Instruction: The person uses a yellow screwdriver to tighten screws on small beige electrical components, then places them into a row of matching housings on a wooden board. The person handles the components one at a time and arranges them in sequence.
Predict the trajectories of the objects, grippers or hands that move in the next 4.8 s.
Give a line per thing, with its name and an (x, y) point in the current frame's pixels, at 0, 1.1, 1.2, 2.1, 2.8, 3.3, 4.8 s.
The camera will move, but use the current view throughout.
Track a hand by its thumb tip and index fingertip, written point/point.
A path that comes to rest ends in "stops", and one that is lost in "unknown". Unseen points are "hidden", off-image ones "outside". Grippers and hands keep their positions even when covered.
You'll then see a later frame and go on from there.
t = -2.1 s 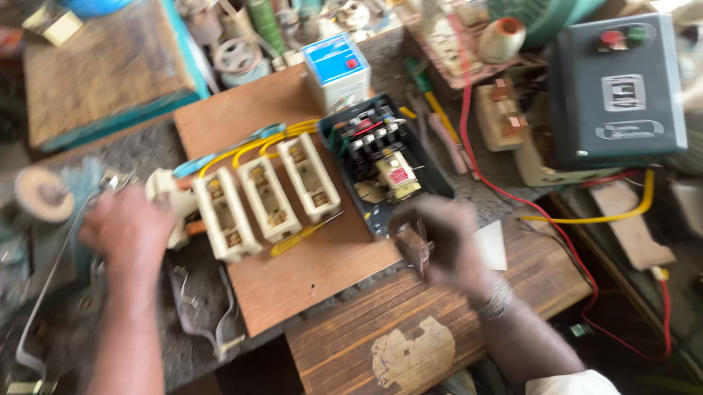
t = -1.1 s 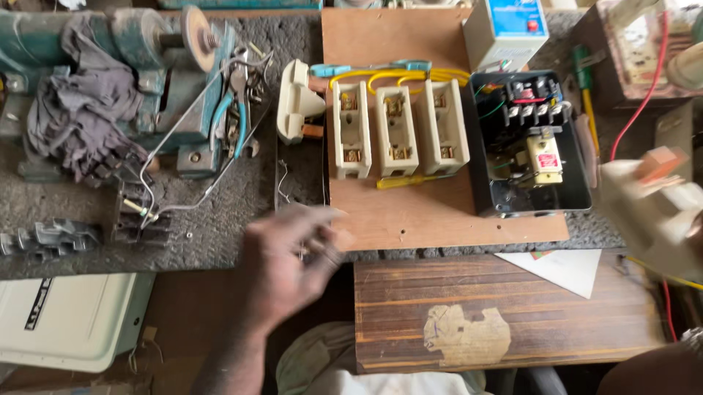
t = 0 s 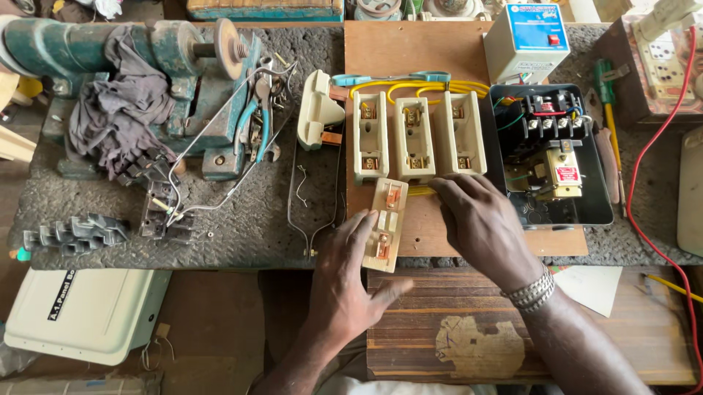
beige ceramic fuse carrier with copper contacts: (384, 225) (394, 220) (395, 220) (398, 218) (397, 219) (397, 224) (395, 226)
yellow screwdriver: (426, 190) (459, 180) (457, 182) (456, 180) (455, 177) (447, 232) (517, 260)
left hand: (407, 284)/(367, 215) (389, 241)/(393, 210) (389, 242)/(394, 210) (406, 241)/(395, 208) (403, 240)/(392, 212) (412, 255)/(361, 197) (450, 265)/(438, 267)
right hand: (434, 198)/(432, 179) (454, 185)/(489, 145) (453, 187)/(486, 148) (484, 175)/(482, 145) (476, 185)/(483, 136) (443, 229)/(441, 208) (469, 252)/(471, 245)

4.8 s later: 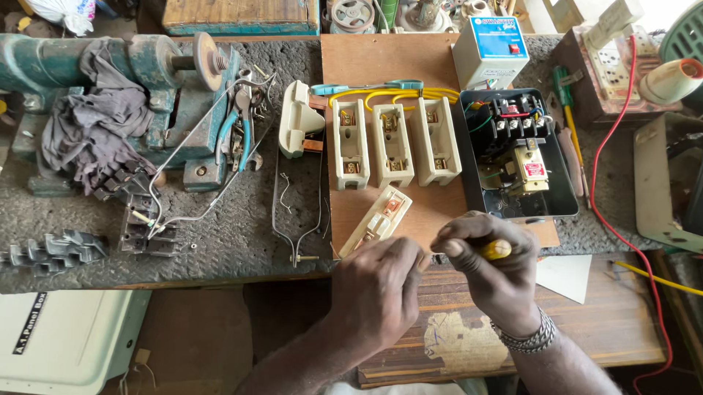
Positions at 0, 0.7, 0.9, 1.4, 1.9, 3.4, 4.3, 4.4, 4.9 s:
yellow screwdriver: (494, 250) (479, 228) (470, 226) (424, 223) (416, 229) (391, 215) (430, 159) (454, 166) (455, 184)
left hand: (432, 258)/(421, 261) (374, 269)/(360, 280) (375, 245)/(374, 225) (384, 207)/(386, 198) (377, 203)/(378, 197) (377, 240)/(369, 219) (376, 239)/(382, 210) (375, 239)/(384, 208) (382, 233)/(374, 215)
right hand: (449, 246)/(451, 238) (436, 232)/(432, 225) (426, 221)/(428, 219) (400, 224)/(405, 218) (396, 220)/(405, 214) (399, 213)/(385, 200) (436, 182)/(422, 152) (454, 179)/(447, 152) (454, 193)/(481, 165)

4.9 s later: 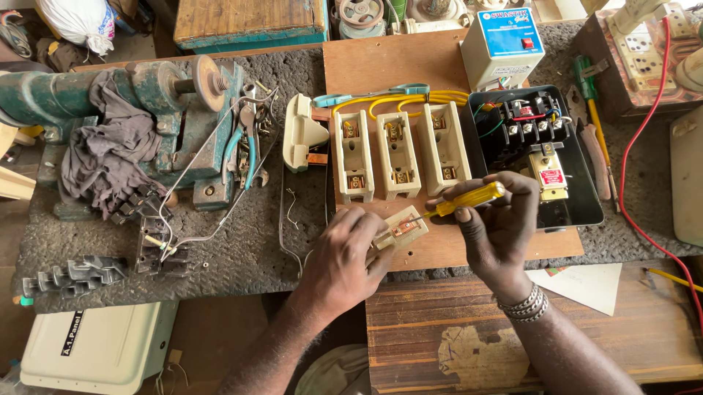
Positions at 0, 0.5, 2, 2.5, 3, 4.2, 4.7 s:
left hand: (389, 248)/(380, 231) (391, 232)/(381, 235) (408, 255)/(383, 251) stops
right hand: (460, 210)/(488, 180) (457, 209)/(483, 183) (455, 204)/(490, 179) (455, 200)/(500, 172) (456, 205)/(498, 183) (450, 204)/(489, 183) (464, 202)/(502, 186)

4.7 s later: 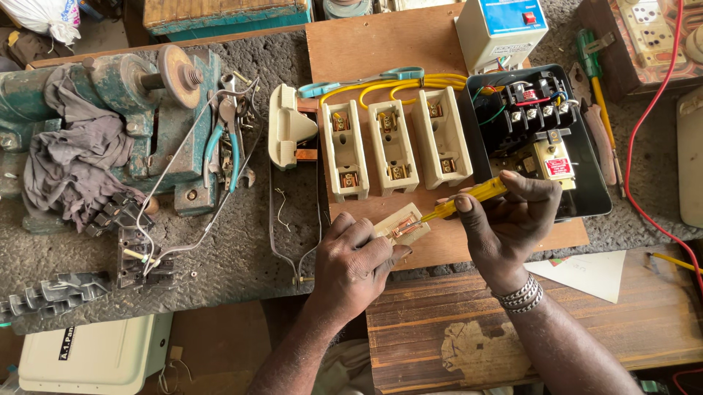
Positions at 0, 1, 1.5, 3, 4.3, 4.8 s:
beige ceramic fuse carrier with copper contacts: (392, 230) (394, 231) (394, 233) (372, 265) (368, 256) (370, 255)
yellow screwdriver: (464, 200) (457, 195) (464, 196) hidden (421, 205) (421, 205)
left hand: (409, 255)/(383, 258) (409, 255)/(383, 259) (411, 255)/(387, 256) (351, 241)/(356, 207) (362, 234)/(359, 209) (356, 230)/(356, 213)
right hand: (466, 199)/(507, 181) (454, 202)/(494, 168) (461, 199)/(510, 172) (394, 269)/(370, 260) (404, 245)/(394, 233) (404, 252)/(399, 240)

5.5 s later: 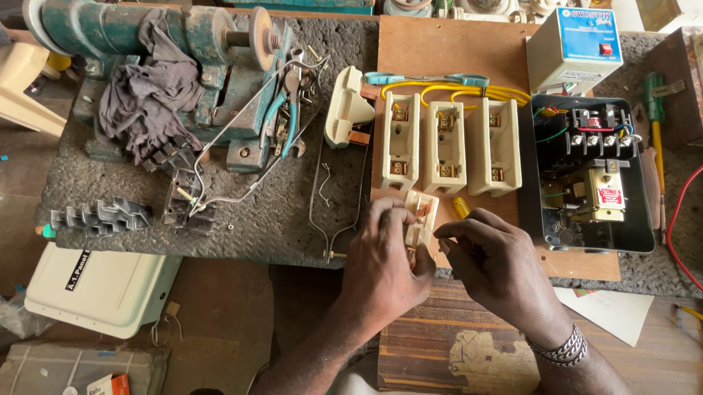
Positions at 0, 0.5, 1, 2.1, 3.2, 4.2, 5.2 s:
beige ceramic fuse carrier with copper contacts: (414, 230) (419, 226) (417, 224) (419, 219) (417, 217) (413, 215) (413, 209)
left hand: (418, 248)/(404, 222) (433, 233)/(412, 215) (429, 231)/(409, 221) (414, 233)/(410, 202) (415, 229)/(406, 208) (413, 231)/(404, 204) (417, 224)/(405, 215)
right hand: (449, 245)/(444, 235) (456, 245)/(450, 235) (455, 248)/(449, 236) (448, 254)/(443, 244) (449, 254)/(442, 242) (448, 243)/(444, 233) (431, 225)/(427, 218)

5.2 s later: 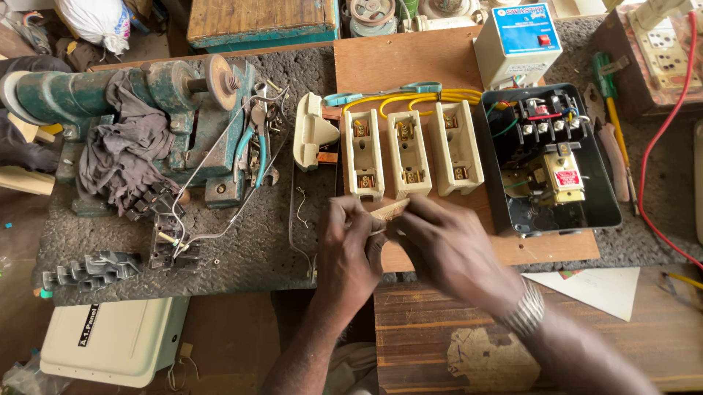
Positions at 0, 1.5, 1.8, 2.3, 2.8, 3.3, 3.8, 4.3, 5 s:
beige ceramic fuse carrier with copper contacts: (380, 217) (389, 234) stops
yellow screwdriver: hidden (465, 212) (464, 214) (459, 229) (431, 234) stops
left hand: (389, 231)/(375, 224) (403, 240)/(394, 226) stops
right hand: (396, 230)/(392, 224) (463, 216)/(503, 186) (457, 220)/(494, 189) (460, 232)/(471, 222) (462, 237)/(444, 219) (453, 239)/(455, 217) (452, 235)/(450, 219) (453, 234)/(443, 223) (455, 236)/(437, 230)

